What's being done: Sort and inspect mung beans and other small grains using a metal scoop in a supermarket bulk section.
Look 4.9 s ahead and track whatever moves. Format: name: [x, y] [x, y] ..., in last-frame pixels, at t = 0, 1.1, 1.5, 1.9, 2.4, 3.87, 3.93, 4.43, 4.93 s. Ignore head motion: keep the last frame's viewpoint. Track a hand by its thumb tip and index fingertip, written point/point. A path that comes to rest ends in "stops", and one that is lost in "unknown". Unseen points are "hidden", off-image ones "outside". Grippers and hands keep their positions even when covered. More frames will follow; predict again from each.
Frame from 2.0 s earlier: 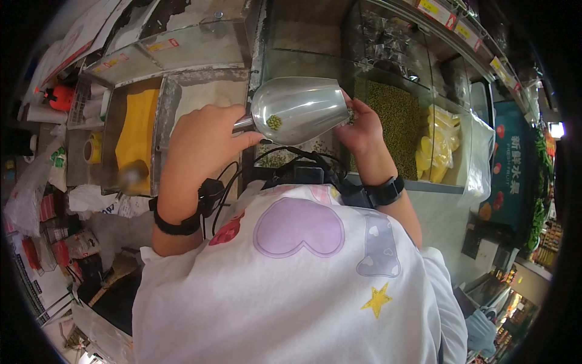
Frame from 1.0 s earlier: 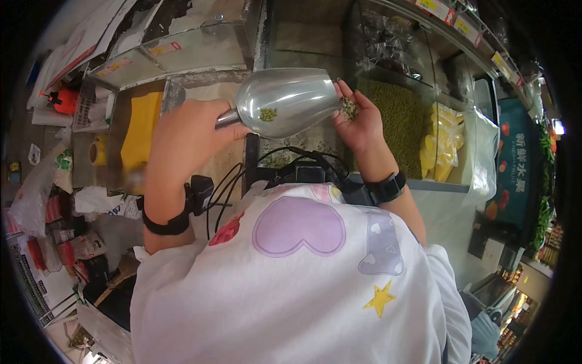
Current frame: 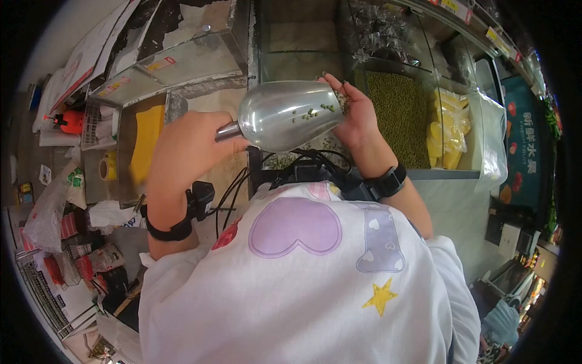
handful of mixed beans and white grains: [342, 101] [357, 97] [360, 97] [356, 95] [364, 98] [358, 97] stops
small cluster of green mung beans: [312, 113] [264, 134] stops
left hand: [240, 146]/[221, 137] [247, 152]/[230, 136] [246, 151]/[229, 138] [247, 153]/[230, 139] [251, 152]/[236, 141] stops
right hand: [347, 84]/[324, 76] [362, 81]/[347, 67] [373, 80]/[362, 58] [372, 75]/[355, 52] [370, 79]/[352, 58] [372, 76]/[352, 53] [372, 75]/[351, 53] [368, 76]/[347, 54] [364, 76]/[343, 54]

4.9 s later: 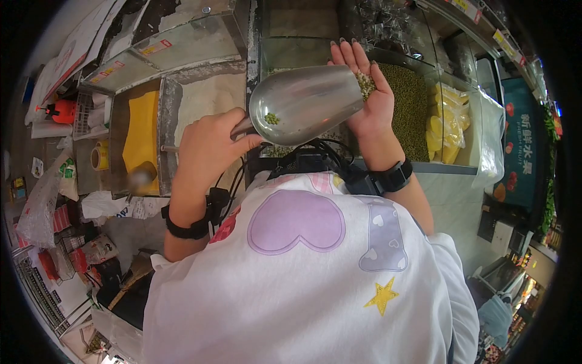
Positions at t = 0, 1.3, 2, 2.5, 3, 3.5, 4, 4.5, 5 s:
metal scoop: [301, 105] [305, 101] [307, 99] [308, 100] [297, 92] [285, 88] [299, 98] [303, 96] [304, 97]
handful of mixed beans and white grains: [365, 86] [367, 86] hidden hidden [356, 95] [360, 90] [363, 85] [365, 84] [357, 91]
left hand: [258, 140]/[238, 124] [262, 136]/[243, 120] [263, 134]/[246, 117] [266, 134]/[247, 118] [256, 130]/[240, 118] [244, 133]/[229, 124] [254, 134]/[238, 120] [262, 132]/[242, 118] [265, 131]/[247, 118]
right hand: [374, 64]/[354, 41] [370, 64]/[347, 44] [369, 64]/[343, 43] [369, 63]/[341, 44] [359, 82]/[341, 70] [370, 71]/[369, 65] [370, 64]/[351, 42] [365, 65]/[344, 42] [364, 66]/[345, 43]

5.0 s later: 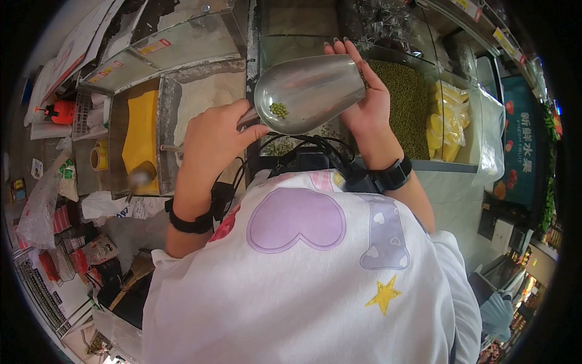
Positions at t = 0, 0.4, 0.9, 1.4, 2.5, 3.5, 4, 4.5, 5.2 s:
metal scoop: [305, 95] [305, 96] [294, 92] [292, 103] [284, 106] [289, 103] [283, 82] [299, 102] [300, 102]
handful of mixed beans and white grains: [358, 89] [353, 94] [347, 99] [348, 86] [338, 88] [345, 90] [364, 85] stops
small cluster of green mung beans: [278, 109] [279, 110] [270, 111] [270, 121] [262, 123] [289, 108] [250, 107] [268, 116] [269, 114]
left hand: [266, 129]/[247, 117] [264, 131]/[244, 117] [255, 130]/[238, 121] [256, 137]/[238, 129] [241, 137]/[224, 127] [245, 136]/[226, 128] [242, 133]/[226, 123] [251, 140]/[233, 125] [253, 140]/[238, 122]
right hand: [365, 63]/[345, 41] [366, 63]/[346, 41] [353, 86]/[339, 76] [358, 69]/[334, 56] [348, 73]/[325, 62] [347, 75]/[327, 65] [377, 64]/[371, 51] unknown

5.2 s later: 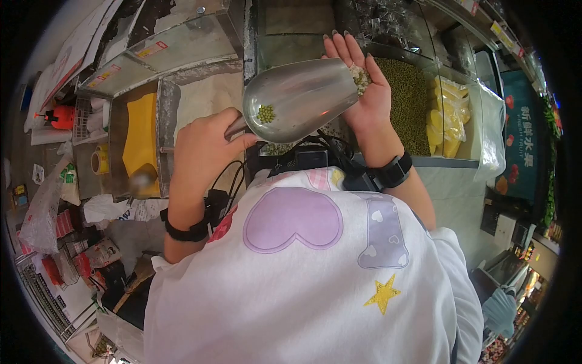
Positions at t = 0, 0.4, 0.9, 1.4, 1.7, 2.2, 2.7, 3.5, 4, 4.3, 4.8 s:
metal scoop: [296, 101] [297, 101] [298, 102] [300, 101] [301, 100] [301, 98] [302, 98] [279, 92] [283, 101] [294, 102] [297, 100]
handful of mixed beans and white grains: [360, 79] [360, 80] [360, 80] [361, 81] hidden hidden hidden [343, 89] [362, 79] stops
left hand: [250, 140]/[235, 123] [253, 141]/[236, 123] [253, 141]/[236, 123] [255, 140]/[238, 124] [255, 139]/[239, 121] [256, 136]/[240, 120] [256, 135]/[240, 122] [242, 133]/[225, 124] [235, 139]/[221, 127] [247, 138]/[233, 122] [252, 135]/[236, 119]

